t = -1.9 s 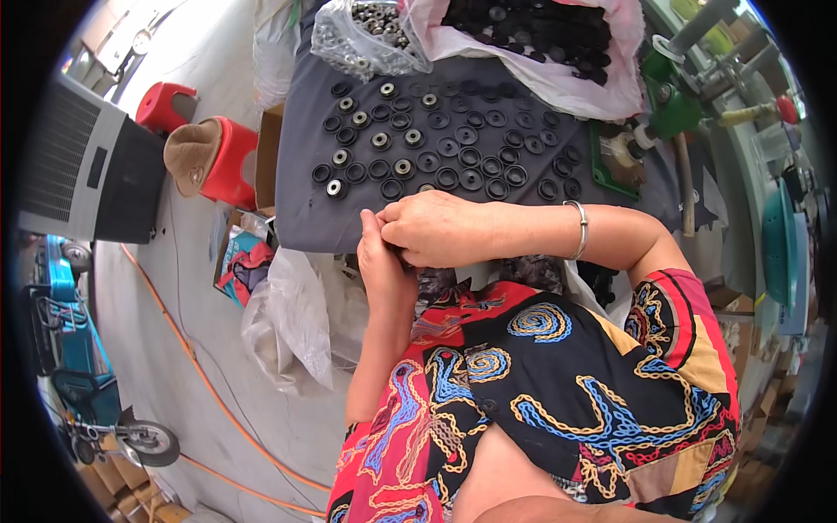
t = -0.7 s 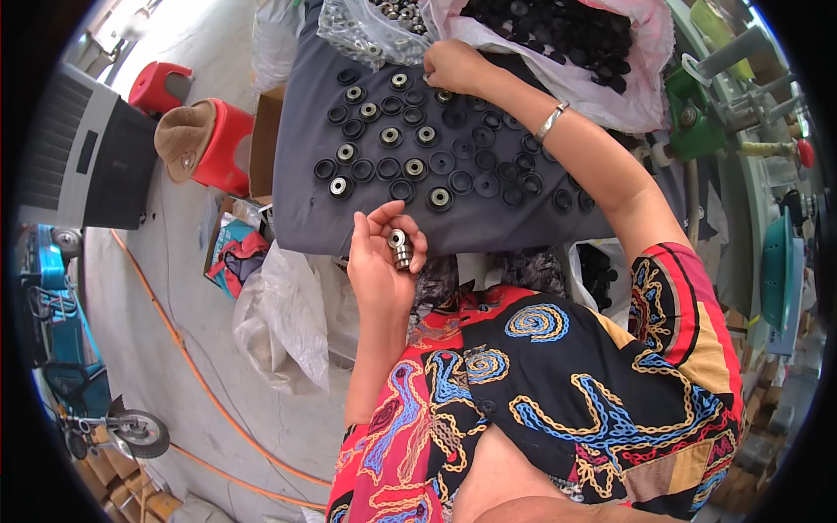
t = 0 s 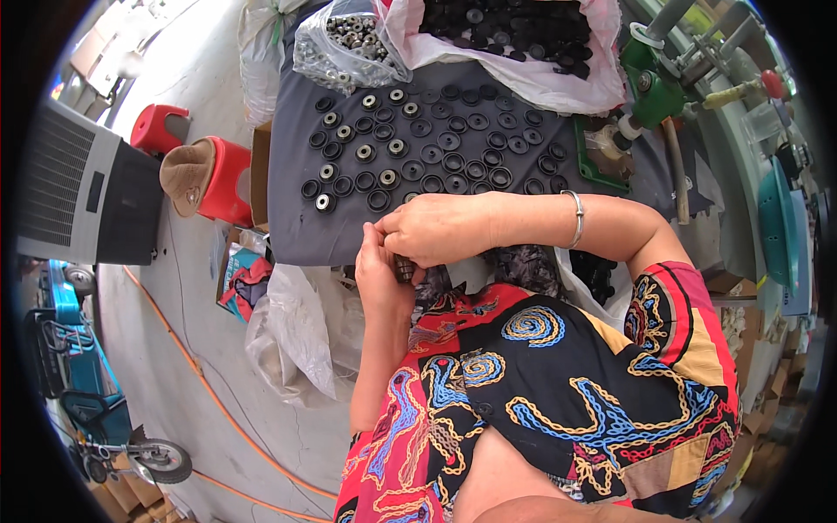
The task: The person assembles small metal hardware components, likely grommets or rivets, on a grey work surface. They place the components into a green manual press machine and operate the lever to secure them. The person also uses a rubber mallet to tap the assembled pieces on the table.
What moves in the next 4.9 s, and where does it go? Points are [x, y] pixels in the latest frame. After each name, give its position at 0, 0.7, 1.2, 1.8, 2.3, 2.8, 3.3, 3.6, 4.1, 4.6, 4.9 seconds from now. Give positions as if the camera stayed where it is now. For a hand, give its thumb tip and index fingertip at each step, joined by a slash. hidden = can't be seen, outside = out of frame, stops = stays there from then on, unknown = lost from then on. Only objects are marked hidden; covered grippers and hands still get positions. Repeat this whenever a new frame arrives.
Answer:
first handful of metal bearings: [403, 267] [388, 268] [393, 261] [422, 270] [403, 266] [400, 266] [413, 256] hidden hidden hidden hidden
small metal bearing: hidden hidden hidden hidden hidden hidden hidden hidden hidden [425, 239] [424, 204]
left hand: [359, 224]/[397, 214] [348, 233]/[382, 224] [347, 227]/[386, 216] [385, 220]/[420, 220] [358, 229]/[398, 222] [358, 231]/[396, 224] [368, 218]/[406, 214] [389, 227]/[418, 221] [391, 233]/[423, 234] [424, 232]/[445, 250] [415, 241]/[432, 267]
right hand: [414, 263]/[402, 250] [424, 87]/[423, 80] [401, 121]/[403, 114] [435, 258]/[416, 249] [446, 100]/[442, 89] [444, 96]/[441, 87] [409, 197]/[411, 189] [434, 276]/[413, 266] [429, 283]/[421, 274] [439, 237]/[428, 227] [436, 255]/[419, 241]

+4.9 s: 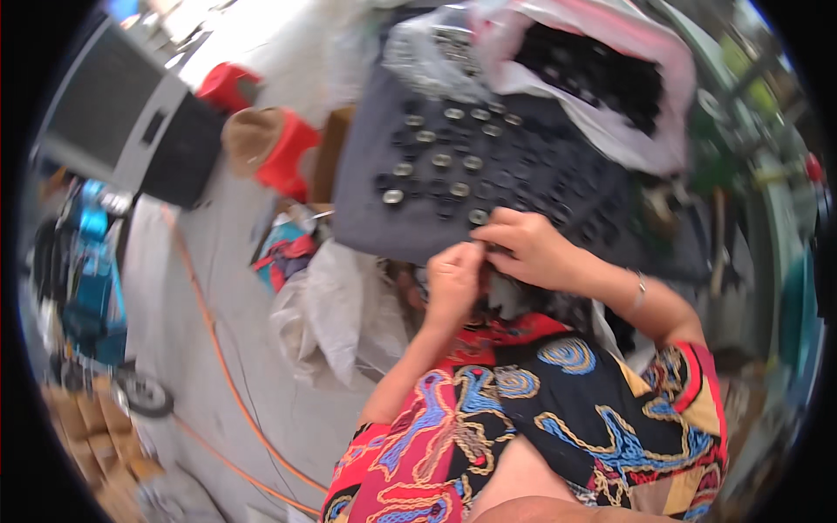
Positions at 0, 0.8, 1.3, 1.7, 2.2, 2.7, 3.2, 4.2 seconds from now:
small metal bearing: [492, 207] [499, 146] stops
small metal bearing: hidden hidden hidden hidden [496, 193] [521, 135] stops
left hand: [477, 239]/[486, 266] [434, 226]/[461, 233] [421, 223]/[454, 228] [425, 230]/[460, 226] [428, 225]/[463, 229] [423, 225]/[455, 227] [431, 227]/[456, 227] [424, 220]/[459, 214]
right hand: [493, 256]/[482, 239] [505, 156]/[501, 143] [506, 152]/[507, 144] [462, 282]/[455, 270] [502, 197]/[492, 187] [524, 145]/[520, 129] [519, 156]/[502, 140] [474, 275]/[469, 269]

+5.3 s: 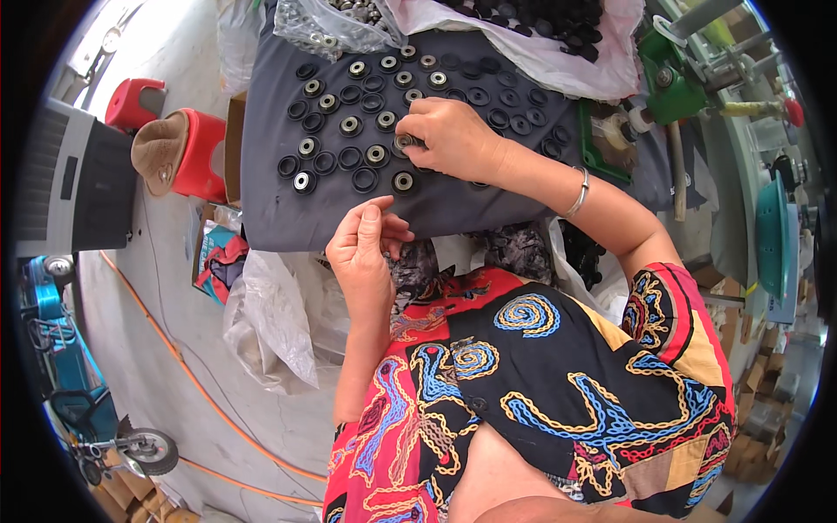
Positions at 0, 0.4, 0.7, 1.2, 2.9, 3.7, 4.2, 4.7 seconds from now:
left hand: [368, 205]/[387, 199] [366, 211]/[382, 204] [354, 213]/[371, 205] [334, 217]/[347, 209] [347, 199]/[358, 189] [328, 179]/[360, 158] [393, 216]/[424, 194] [410, 231]/[434, 228]
right hand: [412, 147]/[404, 133] [414, 151]/[407, 140] [404, 115]/[406, 111] [325, 5]/outside [314, 6]/outside outside [420, 264]/[432, 259] [441, 279]/[450, 272]

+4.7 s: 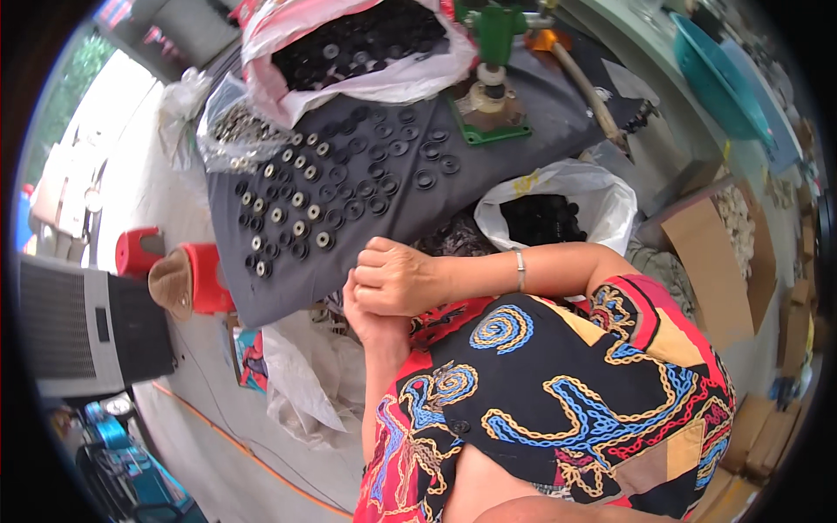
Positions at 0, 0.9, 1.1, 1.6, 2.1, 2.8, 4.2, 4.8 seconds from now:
second handful of metal bearings: hidden [378, 282] [379, 278] [392, 290] [376, 291] [355, 302] [387, 301] [367, 299]
small metal bearing: hidden hidden hidden hidden [358, 211] [330, 186] [317, 194] [317, 194]
small metal bearing: hidden hidden hidden hidden hidden hidden [362, 283] [353, 208]
left hand: [348, 275]/[362, 265] [357, 269]/[370, 258] [355, 263]/[366, 255] [373, 268]/[386, 266] [348, 270]/[370, 266] [319, 289]/[343, 278] [357, 270]/[384, 271] [336, 276]/[360, 273]
right hand: [375, 302]/[376, 294] [405, 306]/[395, 300] [388, 286]/[373, 284] [391, 263]/[380, 262] [369, 216]/[356, 208] [341, 184]/[333, 178] [380, 277]/[376, 275] [373, 210]/[364, 197]

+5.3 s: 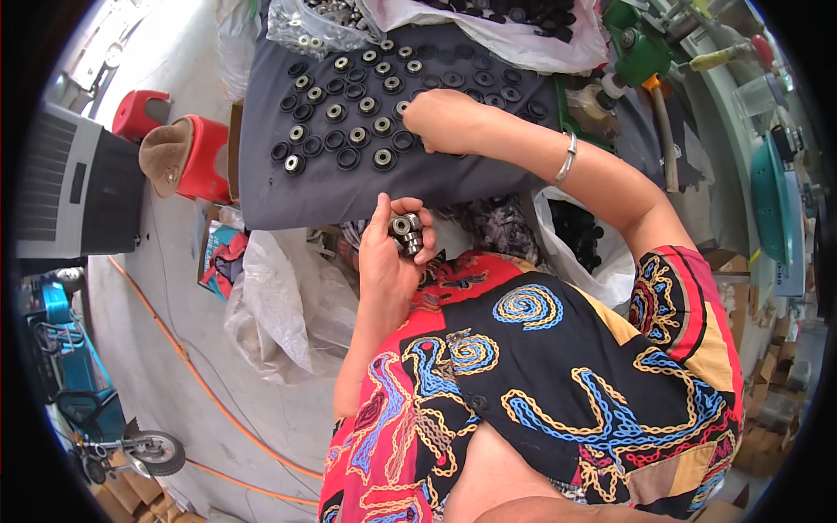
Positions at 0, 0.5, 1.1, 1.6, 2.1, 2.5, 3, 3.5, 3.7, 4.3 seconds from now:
small metal bearing: hidden hidden hidden hidden hidden hidden hidden [435, 71] [436, 68] [459, 71]
left hand: [374, 195]/[411, 205] [386, 196]/[420, 202] [372, 196]/[406, 202] [371, 196]/[404, 203] [377, 187]/[411, 193] [381, 187]/[419, 199] [380, 189]/[413, 198] [395, 196]/[412, 189] [388, 195]/[405, 186] [390, 191]/[404, 184]
right hand: [432, 147]/[432, 132] [424, 226]/[419, 210] [434, 102]/[424, 92] [430, 103]/[424, 93] [411, 218]/[415, 204] [413, 211]/[410, 197] [410, 200]/[403, 182] [441, 79]/[435, 69] [442, 75]/[437, 65] [463, 79]/[454, 69]

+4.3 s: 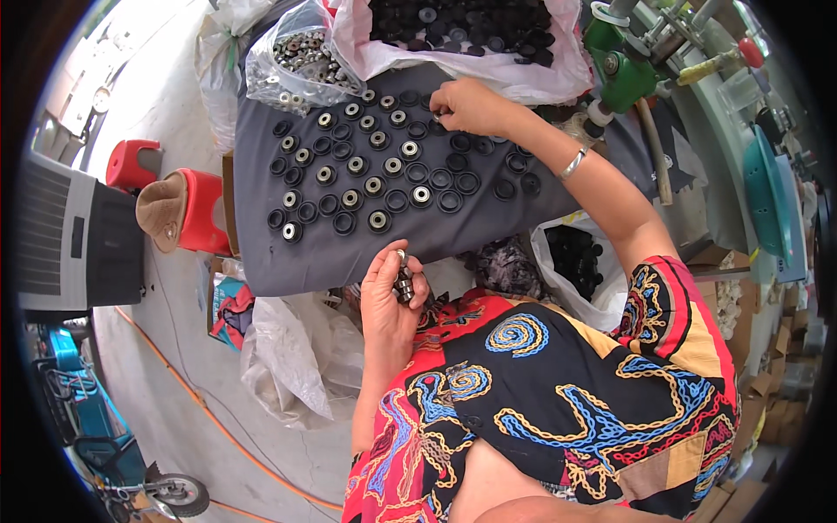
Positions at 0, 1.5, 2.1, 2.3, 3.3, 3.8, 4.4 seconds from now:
second handful of metal bearings: [403, 280] [432, 296] [442, 300] [423, 285] [413, 288] stops
small metal bearing: hidden hidden [457, 281] [478, 141] [484, 122] [484, 120] [462, 102]
left hand: [387, 251]/[400, 241] [421, 260]/[434, 257] [431, 264]/[448, 270] [403, 252]/[432, 249] [402, 260]/[418, 252] [400, 259]/[415, 251] [387, 259]/[410, 251]
right hand: [446, 120]/[436, 110] [442, 271]/[440, 262] [458, 276]/[444, 262] [474, 150]/[471, 140] [486, 131]/[489, 122] [488, 126]/[489, 116] [465, 106]/[462, 96]

